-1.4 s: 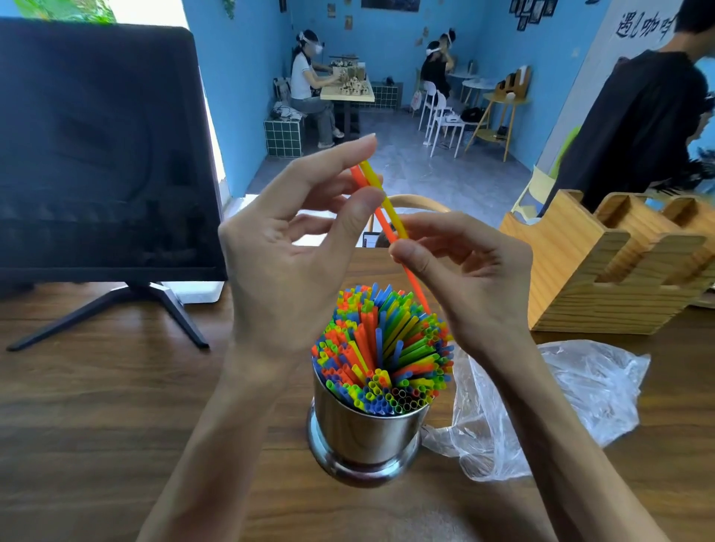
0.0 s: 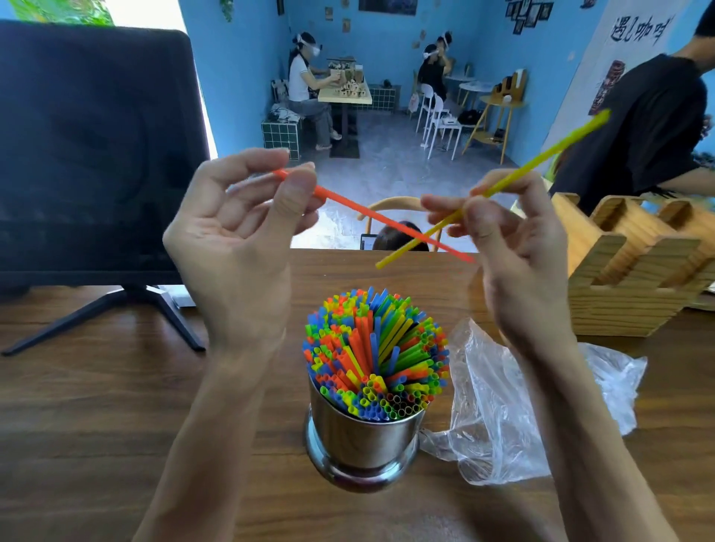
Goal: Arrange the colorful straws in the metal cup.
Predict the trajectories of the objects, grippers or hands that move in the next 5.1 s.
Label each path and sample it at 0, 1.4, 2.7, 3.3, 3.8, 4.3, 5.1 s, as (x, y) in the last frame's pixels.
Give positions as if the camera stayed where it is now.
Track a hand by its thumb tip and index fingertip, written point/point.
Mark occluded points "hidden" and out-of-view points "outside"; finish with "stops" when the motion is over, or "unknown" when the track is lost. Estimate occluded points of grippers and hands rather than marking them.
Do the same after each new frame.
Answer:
orange straw: (374, 215) (417, 236) (428, 244) hidden hidden hidden hidden
yellow straw: (492, 190) (443, 197) (410, 256) hidden hidden hidden hidden
bunch of green, blue and orange straws: hidden hidden hidden hidden hidden (403, 262) (376, 210)
left hand: (307, 171)/(282, 163) (358, 247)/(348, 236) (385, 289)/(381, 264) (388, 311)/(393, 288) (384, 322)/(395, 305) (408, 260)/(414, 238) (323, 174)/(340, 163)
right hand: (463, 200)/(476, 194) (515, 190)/(492, 184) (381, 269)/(395, 267) (418, 260)/(414, 259) (385, 279)/(390, 297) (419, 214)/(412, 219) (475, 246)/(458, 261)

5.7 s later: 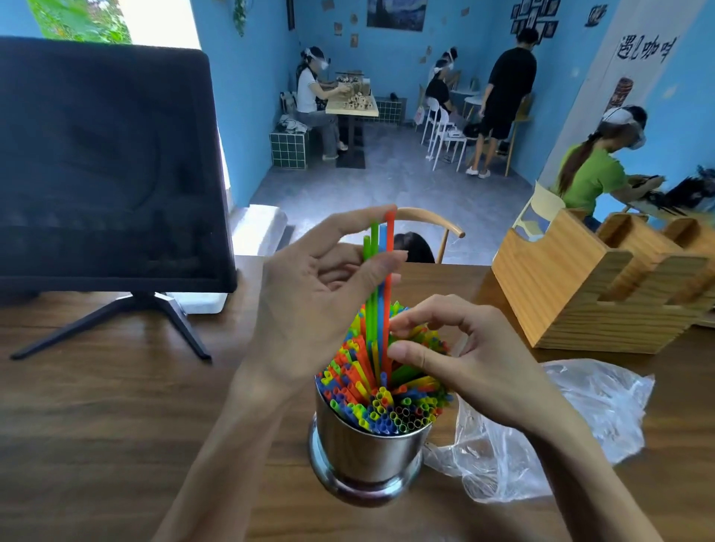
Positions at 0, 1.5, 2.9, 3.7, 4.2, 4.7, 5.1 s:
green straw: hidden hidden hidden (386, 222) (477, 270) hidden hidden
left hand: (399, 258)/(388, 205) (292, 146)/(269, 141) (398, 299)/(392, 308) (344, 142)/(363, 151) (367, 328)/(389, 293) (381, 297)/(379, 305) (380, 299)/(385, 302)
right hand: (395, 351)/(390, 328) (399, 308)/(388, 308) (461, 276)/(425, 311) (400, 289)/(383, 263) (548, 223)/(520, 231) (391, 323)/(394, 327) (412, 305)/(408, 315)

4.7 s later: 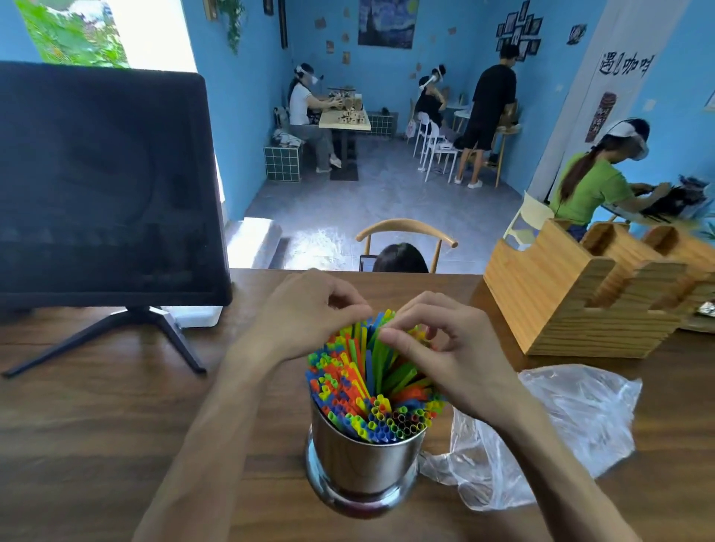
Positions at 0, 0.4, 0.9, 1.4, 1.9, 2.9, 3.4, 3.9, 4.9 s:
pair of blue straws: hidden hidden hidden (369, 206) (441, 259) hidden hidden hidden hidden
pair of blue and green straws: hidden hidden hidden hidden hidden hidden hidden (386, 321) (376, 252)
left hand: (374, 307)/(372, 315) (373, 310)/(378, 312) (380, 315)/(373, 315) (336, 127)/(345, 120) (340, 292)/(359, 265) (352, 305)/(362, 302) (374, 312)/(379, 312) (378, 315)/(383, 305) (337, 231)/(302, 203)
right hand: (383, 333)/(387, 336) (403, 314)/(399, 324) (404, 313)/(399, 324) (376, 274)/(352, 262) (529, 226)/(505, 237) (380, 358)/(374, 348) (386, 301)/(379, 311) (386, 289)/(389, 304) (446, 277)/(434, 271)

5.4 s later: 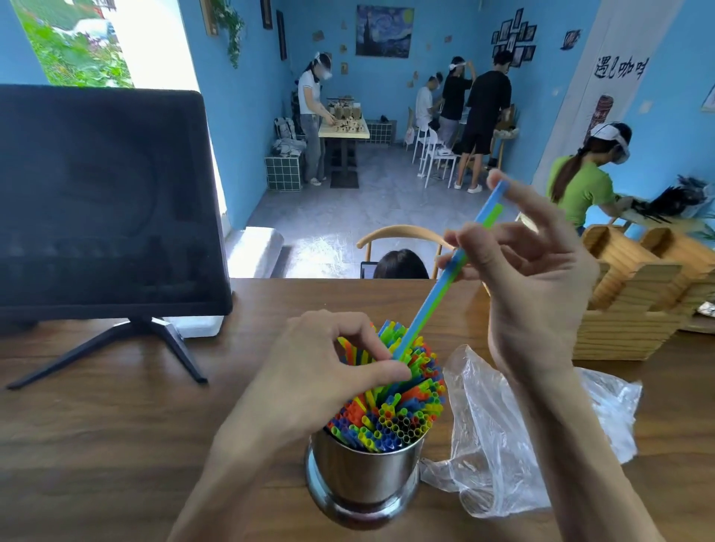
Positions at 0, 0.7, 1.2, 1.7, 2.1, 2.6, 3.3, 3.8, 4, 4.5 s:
blue straw: hidden hidden (337, 298) (447, 273) hidden hidden hidden hidden hidden hidden
left hand: (418, 368)/(388, 358) (389, 361)/(383, 329) (306, 242)/(281, 205) (386, 355)/(364, 344) (355, 321)/(363, 311) (384, 316)/(383, 322) (397, 325)/(411, 325) (401, 297)/(405, 297) (396, 309)/(398, 307) (388, 312)/(392, 316)
right hand: (464, 226)/(493, 180) (382, 335)/(391, 320) (384, 342)/(387, 338) (443, 266)/(450, 224) (379, 338)/(387, 333) (456, 282)/(415, 305) (426, 300)/(403, 314) (430, 295)/(404, 305) (408, 312)/(401, 312) (401, 331)/(407, 343)

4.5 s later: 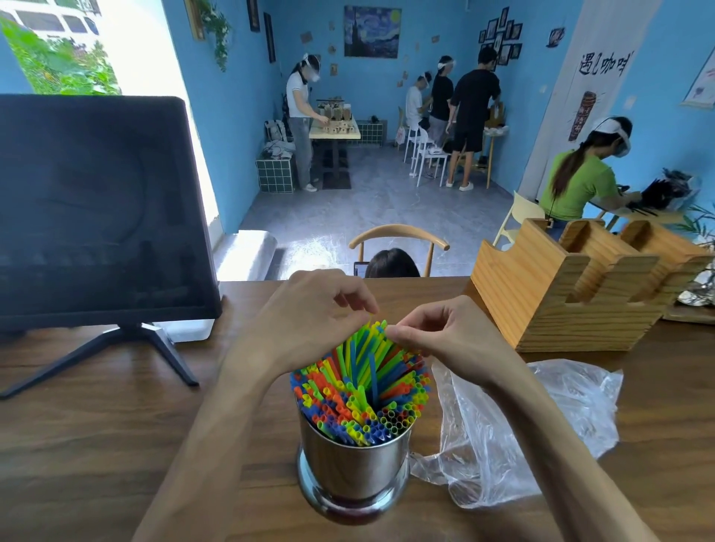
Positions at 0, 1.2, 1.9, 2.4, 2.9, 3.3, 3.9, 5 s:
bunch of yellow and blue straws: hidden (339, 270) (373, 316) hidden hidden hidden hidden hidden
left hand: (372, 310)/(375, 314) (303, 250)/(313, 246) (391, 293)/(378, 206) (387, 354)/(393, 331) (369, 344)/(385, 311) (371, 347)/(384, 321) (371, 350)/(383, 323) (382, 336)/(381, 308)
right hand: (385, 329)/(391, 340) (432, 316)/(435, 305) (375, 361)/(373, 344) (423, 311)/(405, 318) (399, 329)/(391, 329) (382, 357)/(401, 343) (386, 357)/(385, 339) (389, 308)/(388, 299)

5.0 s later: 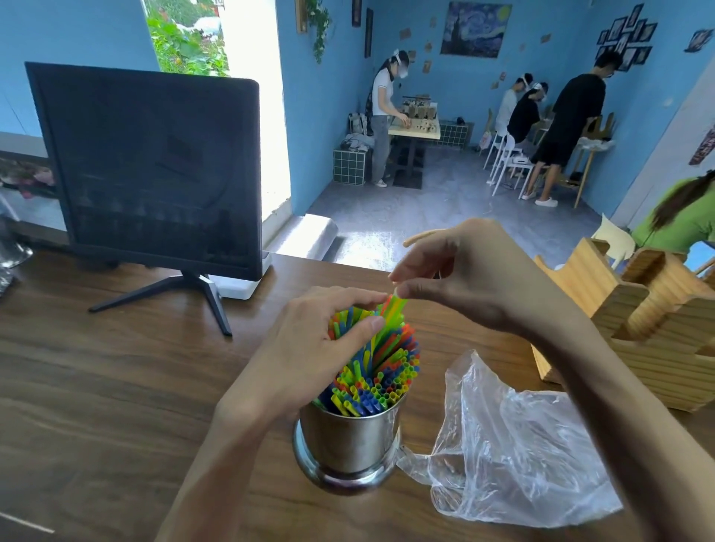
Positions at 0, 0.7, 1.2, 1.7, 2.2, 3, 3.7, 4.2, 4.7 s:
bunch of green and yellow straws: (390, 316) (345, 238) (345, 256) (366, 303) hidden hidden hidden hidden hidden
green straw: hidden hidden hidden hidden hidden hidden (381, 304) (420, 224) (307, 272)
left hand: (380, 317)/(388, 293) (274, 239)/(291, 222) (344, 207)/(316, 142) (385, 270)/(385, 241) (376, 305)/(377, 301) (365, 289)/(376, 283) (383, 287)/(383, 284) (350, 255)/(361, 252) (310, 225)/(287, 198)
right hand: (394, 294)/(394, 284) (457, 258)/(460, 240) (365, 344)/(369, 329) (357, 322)/(359, 314) (399, 297)/(392, 296) (382, 290)/(381, 283) (397, 262)/(402, 262) (492, 195)/(496, 192) (411, 297)/(416, 303)

